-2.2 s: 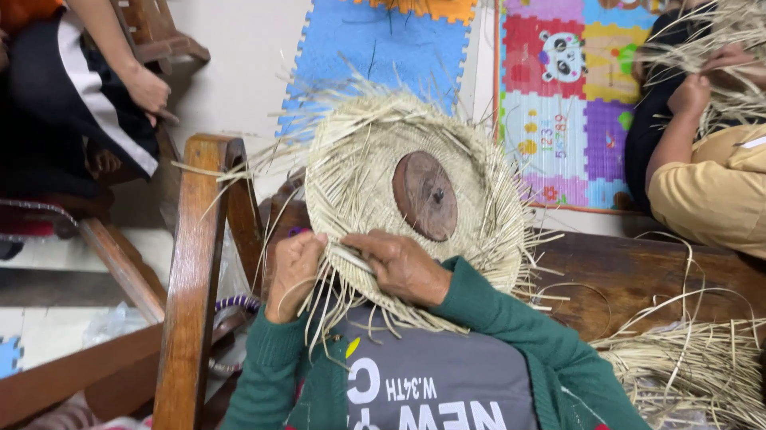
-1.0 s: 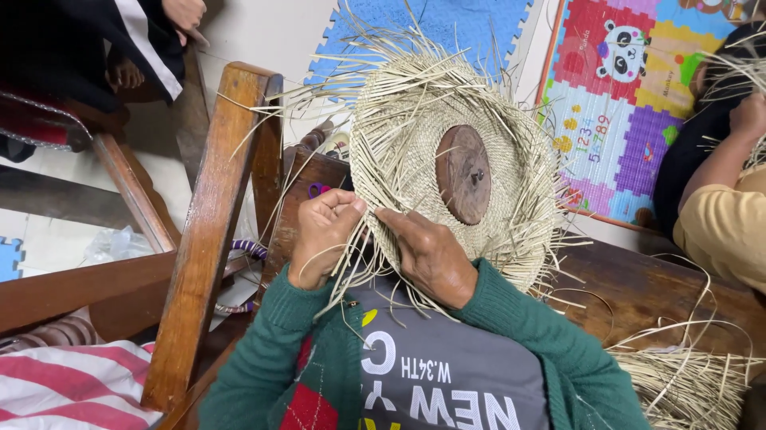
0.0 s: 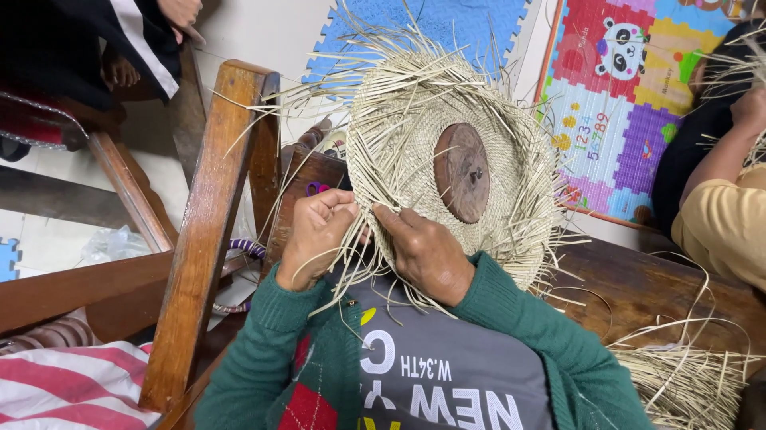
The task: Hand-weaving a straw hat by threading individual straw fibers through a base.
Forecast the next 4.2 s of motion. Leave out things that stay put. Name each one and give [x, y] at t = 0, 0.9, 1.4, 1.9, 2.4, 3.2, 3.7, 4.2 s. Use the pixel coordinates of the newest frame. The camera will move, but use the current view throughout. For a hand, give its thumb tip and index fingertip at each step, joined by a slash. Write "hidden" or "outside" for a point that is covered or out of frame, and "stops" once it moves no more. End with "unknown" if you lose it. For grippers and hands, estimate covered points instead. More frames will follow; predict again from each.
left hand: [352, 207]/[361, 201] [355, 210]/[368, 206] [358, 212]/[361, 205] [343, 224]/[348, 225] [352, 214]/[351, 212] [359, 208]/[359, 208] [366, 204]/[364, 204] [369, 216]/[357, 196]

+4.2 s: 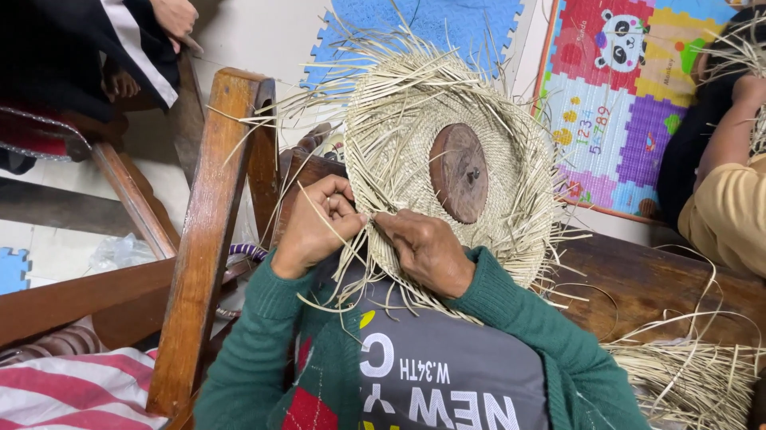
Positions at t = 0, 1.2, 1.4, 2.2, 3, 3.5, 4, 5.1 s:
left hand: [365, 220]/[352, 201] [364, 216]/[373, 228] [364, 215]/[370, 225] [377, 223]/[347, 212] [365, 211]/[355, 205] [358, 211]/[364, 218] [181, 207]/[193, 201] [342, 213]/[353, 228]
right hand: [396, 231]/[373, 217] [398, 233]/[367, 210] [404, 232]/[370, 209] [452, 250]/[412, 234] [497, 287]/[455, 263] [517, 263]/[519, 234] [428, 227]/[407, 215] [410, 232]/[371, 220]

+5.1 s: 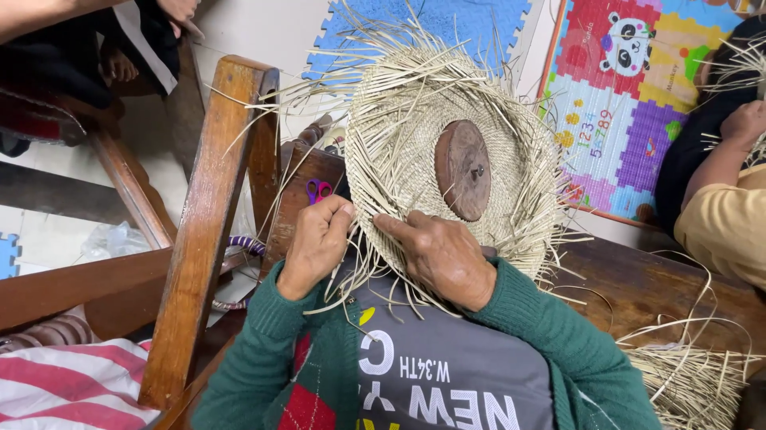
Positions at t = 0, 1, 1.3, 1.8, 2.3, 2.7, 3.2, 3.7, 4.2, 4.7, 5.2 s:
left hand: [346, 207]/[357, 222] [349, 202]/[353, 202] [356, 204]/[361, 205] [360, 202]/[361, 199] [353, 212]/[362, 202] [350, 211]/[360, 202] [362, 215]/[368, 210] [341, 228]/[340, 233] [348, 222]/[358, 216] [359, 208]/[356, 211] [359, 208]/[354, 215]
right hand: [416, 229]/[377, 215] [411, 228]/[374, 211] [409, 228]/[373, 214] [402, 227]/[372, 207] [406, 229]/[371, 207] [399, 222]/[369, 206] [389, 219]/[374, 209] stops

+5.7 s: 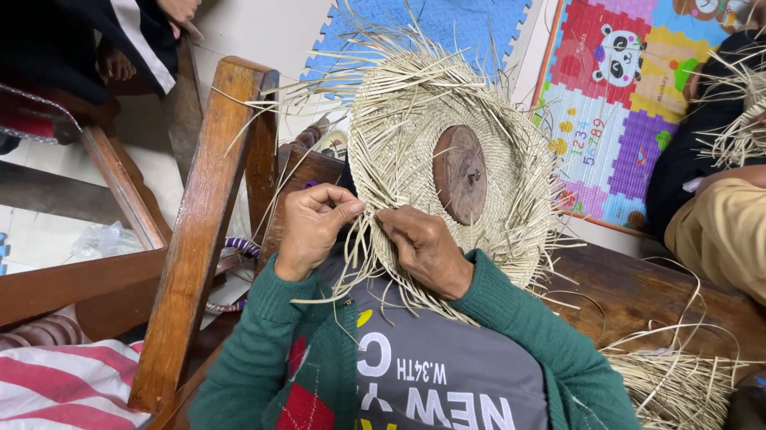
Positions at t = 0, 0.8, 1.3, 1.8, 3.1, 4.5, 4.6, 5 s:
left hand: [363, 203]/[357, 205] [369, 221]/[367, 215] [359, 211]/[364, 205] [362, 212]/[360, 208] [360, 198]/[361, 232] [358, 212]/[372, 212] [359, 215]/[374, 214] [358, 210]/[371, 208]
right hand: [391, 222]/[373, 213] [397, 230]/[371, 215] [402, 225]/[369, 208] [427, 243]/[383, 226] [412, 234]/[378, 218] [409, 232]/[380, 212] [409, 231]/[380, 211] [404, 228]/[379, 211]

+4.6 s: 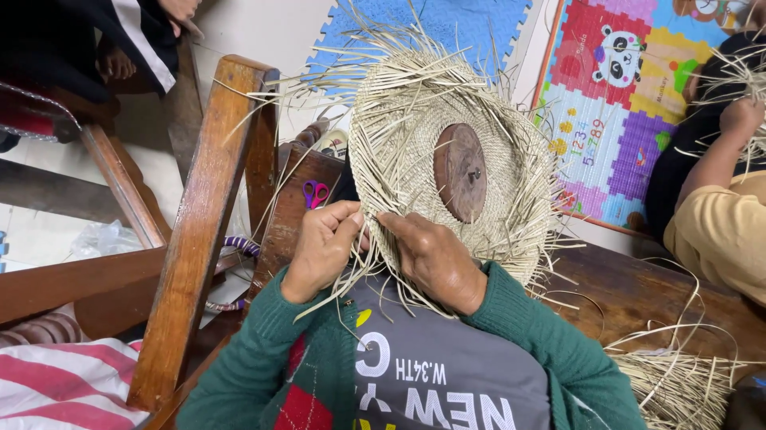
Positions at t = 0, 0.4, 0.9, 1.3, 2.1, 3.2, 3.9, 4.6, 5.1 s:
left hand: [358, 215]/[374, 214] [358, 211]/[370, 209] [358, 215]/[373, 214] [357, 216]/[368, 220] [364, 218]/[377, 221] [363, 226]/[358, 230] [367, 214]/[362, 209] [370, 215]/[359, 203] [353, 205]/[331, 187]
right hand: [408, 232]/[379, 212] [404, 229]/[379, 212] [403, 225]/[375, 213] [404, 224]/[378, 216] [393, 222]/[381, 217] [395, 219]/[386, 216] [393, 223]/[382, 221] [395, 225]/[378, 221] [404, 234]/[376, 216]

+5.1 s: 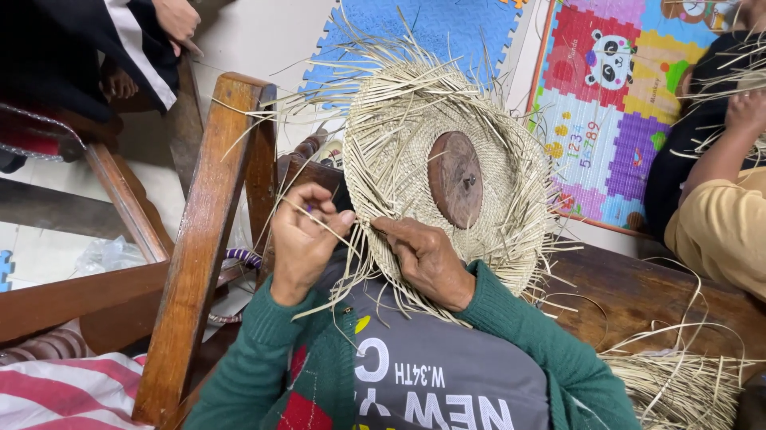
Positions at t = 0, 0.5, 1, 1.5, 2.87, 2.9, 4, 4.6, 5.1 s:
left hand: [349, 212]/[327, 194] [358, 224]/[359, 218] [357, 216]/[362, 221] [343, 203]/[352, 216] [355, 225]/[362, 213] [355, 225]/[363, 213] [356, 226]/[360, 224] [367, 220]/[364, 219] [359, 220]/[361, 216]
right hand: [400, 239]/[372, 222] [410, 240]/[371, 223] [438, 252]/[390, 235] [409, 238]/[371, 226] [411, 237]/[378, 228] [409, 237]/[377, 228] [390, 233]/[382, 228] stops

